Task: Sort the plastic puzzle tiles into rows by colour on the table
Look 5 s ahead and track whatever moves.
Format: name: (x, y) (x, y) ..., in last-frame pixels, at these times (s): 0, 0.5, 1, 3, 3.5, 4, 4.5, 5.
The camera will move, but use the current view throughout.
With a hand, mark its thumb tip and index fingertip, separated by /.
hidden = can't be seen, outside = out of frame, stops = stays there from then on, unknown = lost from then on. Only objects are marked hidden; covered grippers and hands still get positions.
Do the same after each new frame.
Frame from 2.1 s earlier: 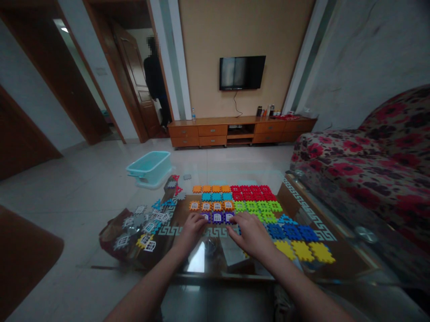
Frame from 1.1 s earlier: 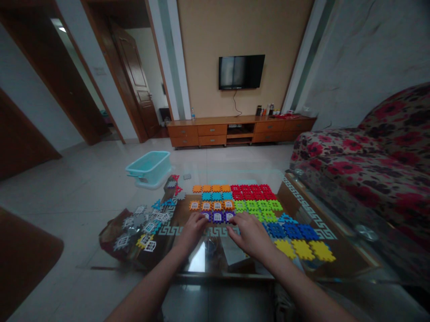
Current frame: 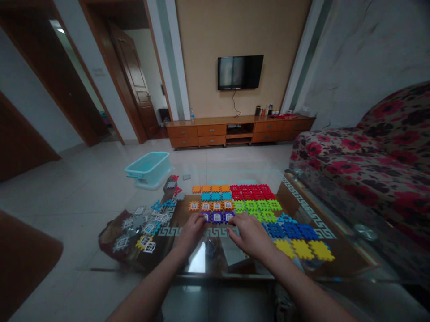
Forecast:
purple puzzle tile with white window: hidden hidden hidden hidden hidden (158, 203) (174, 208) (208, 218)
left hand: (205, 224)/(208, 222) (204, 225)/(207, 222) (206, 225)/(208, 219) (172, 190)/(170, 188) (161, 205)/(161, 204) (161, 212)/(164, 209) (180, 208)/(181, 202) (208, 224)/(205, 210)
right hand: (230, 228)/(230, 226) (230, 228)/(230, 226) (229, 229)/(230, 227) (203, 265)/(200, 257) (206, 288)/(200, 254) (208, 288)/(201, 254) (207, 286)/(202, 257) (221, 224)/(219, 215)

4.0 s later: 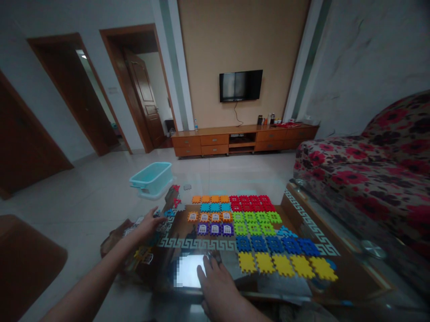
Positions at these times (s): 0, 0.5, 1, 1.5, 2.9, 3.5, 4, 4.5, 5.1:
purple puzzle tile with white window: (159, 213) (173, 218) (205, 229) (217, 230) (217, 229) (214, 230) (187, 227) (190, 229) (190, 229)
left hand: (161, 222)/(165, 219) (178, 218)/(180, 213) (205, 235)/(203, 220) (217, 232)/(211, 222) (219, 240)/(215, 221) (215, 237)/(212, 221) (188, 232)/(186, 224) (191, 234)/(187, 226) (191, 234)/(188, 226)
right hand: (203, 304)/(198, 267) (203, 302)/(199, 270) (218, 236)/(217, 226) (217, 234)/(218, 231) (219, 230)/(222, 230) (220, 230)/(221, 230) (222, 232)/(219, 234) stops

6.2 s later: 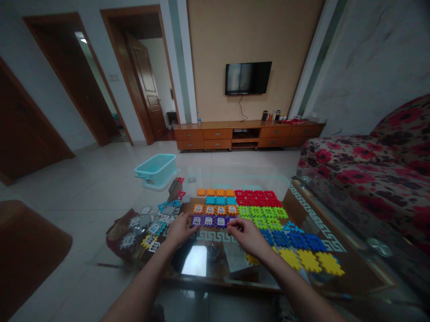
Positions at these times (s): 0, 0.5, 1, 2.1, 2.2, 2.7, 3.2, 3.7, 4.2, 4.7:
grey puzzle tile with white window: hidden hidden hidden (175, 213) (182, 214) (221, 228) (221, 226) (222, 233) stops
left hand: (197, 225)/(193, 218) (197, 225)/(193, 218) (179, 216)/(174, 210) (179, 214)/(178, 212) (186, 213)/(186, 211) (222, 226)/(218, 223) (222, 225)/(217, 223) (219, 224)/(216, 224) (179, 226)/(177, 223) (176, 227)/(174, 224)
right hand: (229, 227)/(226, 229) (229, 227)/(226, 229) (229, 228)/(226, 229) (228, 230)/(226, 231) (228, 230)/(225, 231) (226, 227)/(223, 225) (223, 231)/(223, 219) (223, 244)/(220, 226) stops

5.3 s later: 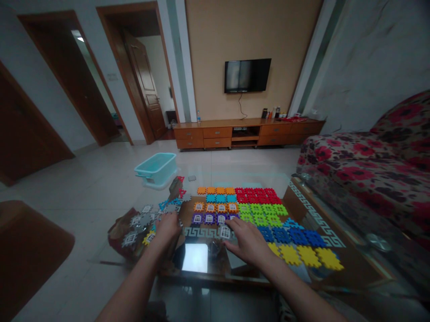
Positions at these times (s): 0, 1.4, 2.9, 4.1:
left hand: (181, 226)/(178, 221) (217, 225)/(217, 221) (222, 225)/(222, 219) (223, 227)/(225, 228)
right hand: (226, 242)/(224, 223) (231, 228)/(229, 213) (229, 235)/(224, 217) (231, 236)/(224, 218)

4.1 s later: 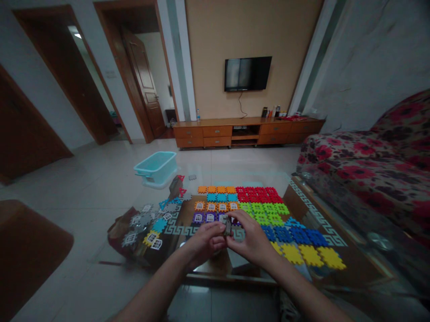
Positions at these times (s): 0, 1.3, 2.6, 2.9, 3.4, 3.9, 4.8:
left hand: (225, 227)/(227, 227) (220, 223)/(227, 225) (229, 231)/(226, 240) (228, 231)/(224, 241) (227, 227)/(228, 237) (230, 229)/(227, 230) (225, 233)/(226, 231)
right hand: (233, 236)/(226, 217) (233, 235)/(227, 219) (234, 236)/(231, 219) (234, 237)/(231, 221) (235, 217)/(233, 223) stops

